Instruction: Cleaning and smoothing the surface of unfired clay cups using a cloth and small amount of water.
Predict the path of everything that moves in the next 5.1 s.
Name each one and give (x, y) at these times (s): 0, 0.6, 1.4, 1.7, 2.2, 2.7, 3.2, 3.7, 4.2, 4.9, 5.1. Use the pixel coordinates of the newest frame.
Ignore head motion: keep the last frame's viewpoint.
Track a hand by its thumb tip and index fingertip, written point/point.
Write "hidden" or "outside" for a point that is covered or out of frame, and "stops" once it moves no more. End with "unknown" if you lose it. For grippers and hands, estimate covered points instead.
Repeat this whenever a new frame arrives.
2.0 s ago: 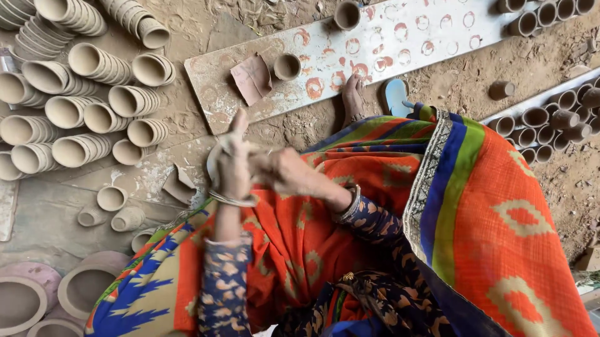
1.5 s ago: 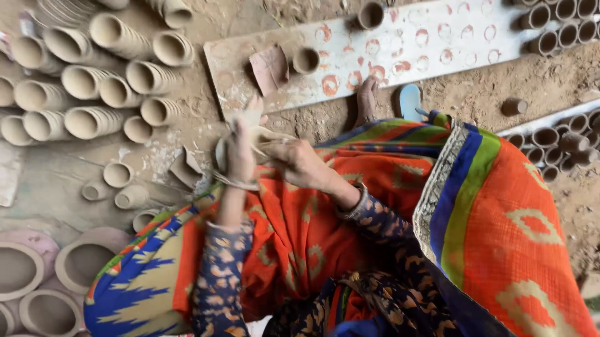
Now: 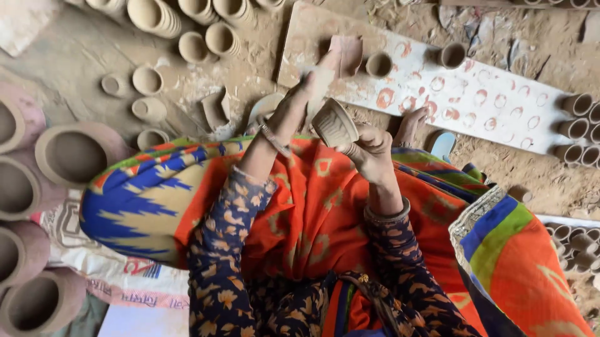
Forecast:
small ribbed clay cup: (335, 124) (335, 119) (336, 114) (341, 115) (347, 110) (353, 105) (362, 101) (356, 108) (363, 103) (357, 103) (347, 108)
grey smoothing cloth: (319, 92) (323, 89) (329, 85) (328, 90) (321, 91) (314, 91) (341, 114) (329, 104) (359, 133) (352, 126) (332, 85)
left hand: (310, 74)/(335, 47) (363, 130)/(365, 88) (321, 84)/(346, 75) (330, 93)/(346, 70) (373, 138)/(378, 103) (302, 70)/(326, 53) (350, 119)/(347, 73) (335, 110)/(344, 67) (368, 136)/(362, 94) (361, 129)/(348, 90) (350, 103)/(339, 64)
right hand: (338, 142)/(339, 135) (342, 132)/(340, 126) (339, 135)/(342, 123) (341, 136)/(341, 122) (338, 134)/(342, 138) (372, 124)/(362, 99) (381, 111)/(367, 93) (363, 131)/(361, 99) (365, 121)/(358, 100) (349, 117)/(350, 109) (344, 117)/(343, 111)

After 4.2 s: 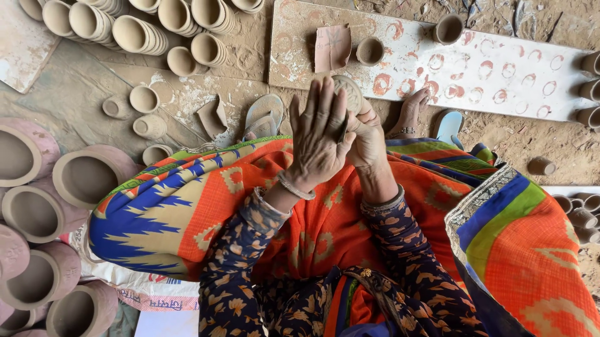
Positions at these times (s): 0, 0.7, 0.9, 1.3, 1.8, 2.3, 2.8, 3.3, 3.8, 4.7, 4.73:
small ribbed clay cup: (346, 95) (342, 96) (333, 102) (328, 102) (329, 100) (321, 111) (320, 110) (321, 116) hidden hidden hidden
grey smoothing cloth: (343, 127) (337, 121) (312, 82) (297, 70) (288, 93) (302, 89) (312, 70) (321, 86) hidden hidden hidden
left hand: (353, 129)/(341, 87) (346, 123)/(327, 84) (333, 98)/(317, 59) (305, 70)/(299, 38) (273, 82)/(290, 49) (291, 91)/(323, 66) (311, 70)/(324, 46) (308, 80)/(333, 69) (344, 103)/(332, 62) (344, 119)/(337, 79) (340, 117)/(335, 81)
right hand: (350, 114)/(342, 92) (336, 111)/(336, 103) (331, 111)/(329, 105) (337, 113)/(333, 104) (354, 115)/(334, 92) (326, 130)/(323, 119) (317, 132)/(314, 125) (325, 134)/(322, 119) (333, 127)/(332, 112) (323, 122)/(319, 107) (323, 122)/(320, 111)

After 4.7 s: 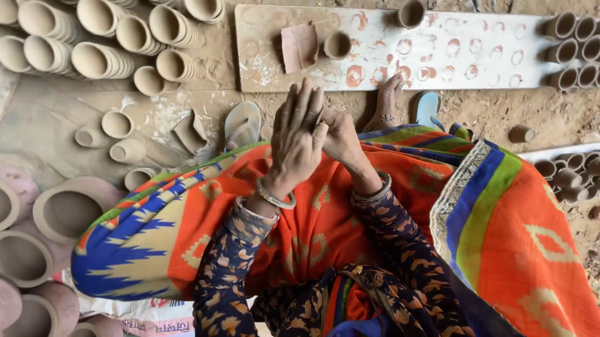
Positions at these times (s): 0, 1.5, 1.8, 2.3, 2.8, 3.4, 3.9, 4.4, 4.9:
small ribbed clay cup: hidden (327, 105) (354, 111) (359, 109) (331, 82) (354, 64) (348, 93) (356, 97) (342, 97)
grey smoothing cloth: hidden (292, 106) (257, 91) (257, 92) (241, 85) (317, 81) (292, 58) (272, 79) (315, 80)
left hand: (322, 119)/(313, 84) (265, 91)/(302, 75) (233, 78)/(256, 71) (230, 78)/(250, 71) (210, 64)/(224, 51) (221, 56)/(242, 50) (260, 15)/(297, 14) (239, 44)/(265, 58) (308, 91)/(314, 76)
right hand: (307, 125)/(303, 114) (344, 83)/(317, 87) (364, 80)/(334, 102) (358, 73)/(340, 106) (348, 64)/(315, 73) (380, 39)/(334, 53) (383, 81)/(354, 79) (389, 65)/(335, 83) (379, 71)/(337, 77)

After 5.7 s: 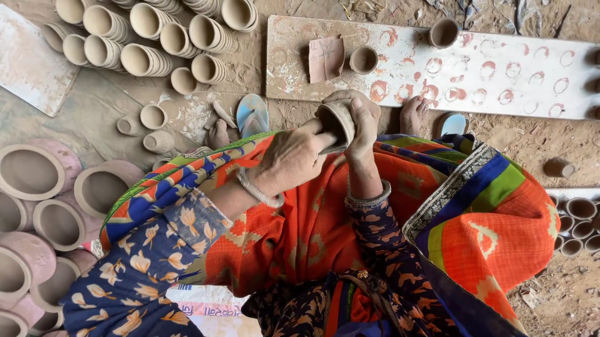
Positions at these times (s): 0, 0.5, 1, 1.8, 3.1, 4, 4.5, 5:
small ribbed clay cup: (337, 126) (341, 121) (353, 114) (349, 114) (341, 118) (357, 93) (321, 100) (313, 97)
grey smoothing cloth: (330, 145) (332, 144) (322, 112) (327, 130) (333, 132) (226, 82) (169, 130) (106, 236)
left hand: (320, 150)/(327, 142) (325, 143)/(337, 141) (324, 121)/(337, 117) (309, 131)/(332, 107) (338, 137)/(333, 146) (214, 63)/(240, 56) (155, 120)/(188, 100) (76, 246)/(134, 197)
right hand: (358, 100)/(328, 100) (365, 100)/(331, 103) (379, 91)/(342, 92) (370, 88)/(336, 93) (366, 102)/(333, 102) (376, 81)/(339, 81) (305, 118)/(329, 76) (297, 118)/(326, 69)

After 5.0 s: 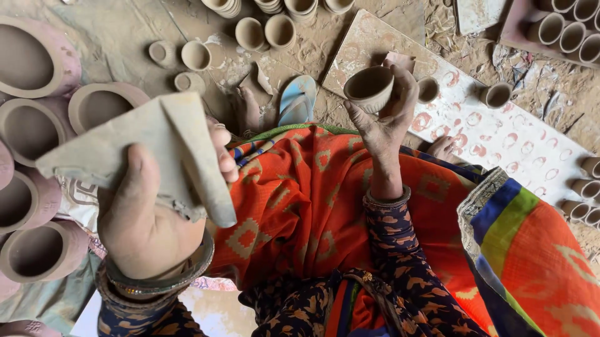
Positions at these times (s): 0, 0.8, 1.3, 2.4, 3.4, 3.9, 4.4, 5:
small ribbed clay cup: (370, 89) (342, 118) (330, 112) (383, 104) (402, 71) (398, 78) (424, 85) (427, 100)
grey smoothing cloth: (155, 154) (303, 90) (303, 80) (377, 76) (414, 58) (431, 50) (447, 45) (438, 73)
left hand: (125, 153)/(192, 120) (301, 82)/(325, 86) (311, 66)/(335, 79) (382, 66)/(392, 100) (420, 52)/(407, 55) (405, 21)/(420, 29) (437, 35)/(441, 54) (450, 80)/(450, 67)
right hand: (345, 103)/(395, 67) (314, 160)/(343, 124) (313, 156)/(350, 101) (349, 136)/(390, 104) (489, 119)/(482, 85) (525, 132)/(521, 78) (490, 109)/(478, 60) (432, 95)/(435, 85)

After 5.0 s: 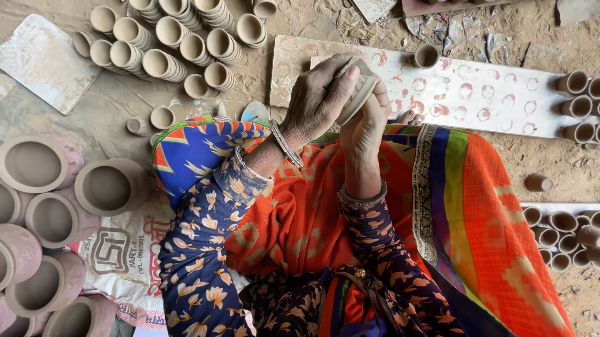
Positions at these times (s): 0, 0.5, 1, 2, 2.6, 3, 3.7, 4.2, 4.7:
small ribbed clay cup: (354, 91) (353, 92) (354, 93) (352, 93) (353, 91) (345, 89) stops
grey smoothing cloth: (344, 67) (352, 65) (353, 66) (354, 66) (352, 62) (352, 58) (339, 47) stops
left hand: (351, 68)/(355, 60) (350, 69)/(354, 57) (350, 69)/(354, 58) (348, 69)/(353, 63) (348, 65)/(353, 60) (336, 56)/(349, 61) (325, 48)/(345, 59) stops
right hand: (364, 86)/(362, 78) (363, 87)/(360, 80) (363, 87)/(359, 82) (357, 93)/(356, 79) (360, 88)/(356, 80) (355, 85)/(357, 79) (369, 94)/(377, 89) stops

